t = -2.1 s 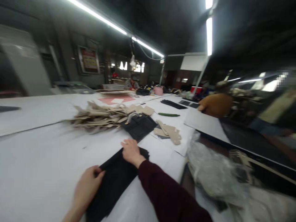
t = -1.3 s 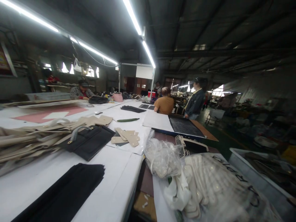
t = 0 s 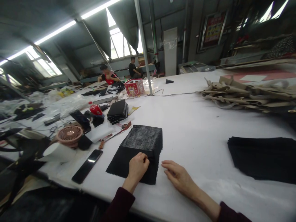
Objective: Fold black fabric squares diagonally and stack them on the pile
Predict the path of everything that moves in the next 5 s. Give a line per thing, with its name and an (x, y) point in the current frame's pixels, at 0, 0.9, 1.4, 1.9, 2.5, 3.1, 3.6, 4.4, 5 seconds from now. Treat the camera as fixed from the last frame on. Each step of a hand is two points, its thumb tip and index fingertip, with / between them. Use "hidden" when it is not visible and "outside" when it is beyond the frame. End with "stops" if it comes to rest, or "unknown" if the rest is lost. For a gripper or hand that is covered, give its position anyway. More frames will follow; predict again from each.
black fabric piece: (134, 159) (152, 169) (168, 177) (211, 205) (198, 193) (192, 185) (190, 182) (191, 183) (196, 191)
right hand: (168, 171)/(162, 167) (156, 161)/(153, 163) (186, 160)/(180, 169) (201, 170)/(204, 176) (196, 165)/(190, 162) (195, 168)/(188, 161) (195, 169)/(187, 160) (194, 168)/(188, 161) (194, 165)/(189, 159)

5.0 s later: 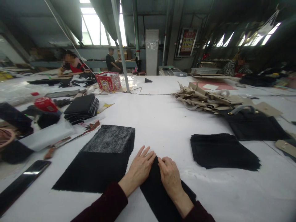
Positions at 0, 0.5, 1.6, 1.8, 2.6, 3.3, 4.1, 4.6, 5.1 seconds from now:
black fabric piece: (160, 192) (164, 199) (166, 198) (167, 201) (168, 203) (173, 203) (179, 201) (181, 199) (182, 197)
left hand: (152, 162)/(157, 155) (152, 164)/(159, 157) (152, 167)/(163, 158) (154, 168)/(164, 160) (158, 172)/(171, 168) (163, 177)/(177, 174) (166, 185)/(186, 184) stops
right hand: (161, 164)/(157, 159) (165, 169)/(161, 164) (172, 174)/(167, 168) (174, 177)/(169, 170) (181, 186)/(175, 178) (187, 191)/(181, 182) (193, 199)/(189, 187) (198, 202)/(191, 189) (199, 204)/(192, 189)

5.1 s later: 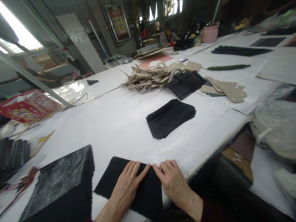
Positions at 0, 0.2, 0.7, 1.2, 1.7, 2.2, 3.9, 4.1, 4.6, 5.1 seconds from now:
black fabric piece: (135, 186) (135, 186) (134, 187) (134, 186) (134, 187) (136, 181) (170, 117) stops
black fabric piece: (58, 197) (58, 197) (58, 197) (58, 197) (58, 197) (58, 197) (60, 211) (61, 211) outside outside
left hand: (132, 178)/(150, 164) (133, 178)/(152, 165) (136, 177)/(152, 165) (136, 177)/(151, 164) (132, 180)/(144, 164) (127, 166)/(129, 166) (66, 203)/(73, 200) (62, 205)/(69, 200) outside unknown
right hand: (161, 173)/(153, 165) (163, 175)/(155, 166) (163, 171)/(155, 161) (157, 176)/(152, 165) (152, 175)/(148, 165) (152, 171)/(146, 161) (117, 155)/(117, 153) (88, 189)/(81, 195) (83, 195)/(72, 203) (84, 192)/(83, 193)

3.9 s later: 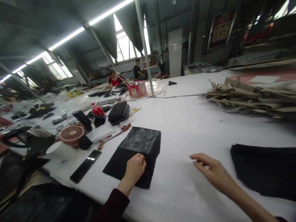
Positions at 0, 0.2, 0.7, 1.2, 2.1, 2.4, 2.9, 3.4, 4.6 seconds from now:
black fabric piece: (132, 159) (132, 159) (101, 161) (126, 175) (199, 218) (194, 210) (189, 205) (187, 201) (184, 194)
left hand: (143, 160)/(145, 162) (141, 160)/(144, 160) (96, 161)/(98, 158) unknown
right hand: (196, 162)/(192, 159) (163, 167)/(156, 166) (153, 166)/(145, 164) (161, 167)/(157, 165) (195, 176)/(191, 175) (193, 171)/(188, 171) (192, 170)/(187, 168) (190, 174)/(185, 167) (188, 175)/(183, 167)

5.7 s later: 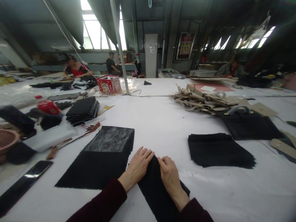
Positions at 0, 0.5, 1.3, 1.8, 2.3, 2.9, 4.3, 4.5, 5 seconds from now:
black fabric piece: (157, 191) (160, 193) (160, 196) (162, 196) (163, 196) (164, 197) (166, 193) stops
left hand: (147, 160)/(155, 153) (147, 164)/(158, 156) (152, 169)/(162, 161) (156, 172)/(165, 165) (157, 174)/(170, 168) (161, 178)/(173, 173) (167, 186)/(182, 182) (167, 186)/(183, 183) (166, 187)/(188, 187)
right hand: (162, 163)/(157, 158) (165, 168)/(160, 162) (168, 173)/(163, 166) (170, 175)/(165, 168) (175, 180)/(170, 173) (181, 186)/(175, 177) (190, 198)/(184, 187) (191, 199)/(185, 187) (194, 202)/(187, 191)

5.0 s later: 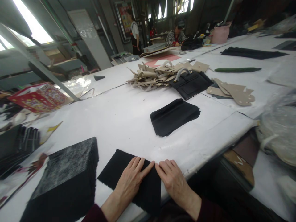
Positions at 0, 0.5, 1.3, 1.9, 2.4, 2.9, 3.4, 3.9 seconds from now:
black fabric piece: (135, 180) (134, 180) (134, 181) (133, 182) (154, 159) (171, 117) (166, 118) (166, 118)
left hand: (138, 173)/(154, 162) (139, 173)/(156, 162) (141, 173)/(150, 161) (125, 158)/(129, 155) (140, 153)/(142, 150) (158, 114)/(158, 114) (147, 124)/(143, 119) (74, 184)/(77, 185)
right hand: (160, 171)/(155, 165) (170, 174)/(162, 167) (153, 176)/(149, 162) (158, 170)/(154, 166) (171, 150)/(163, 143) (177, 101)/(172, 100) (174, 104)/(173, 97) (143, 130)/(142, 125)

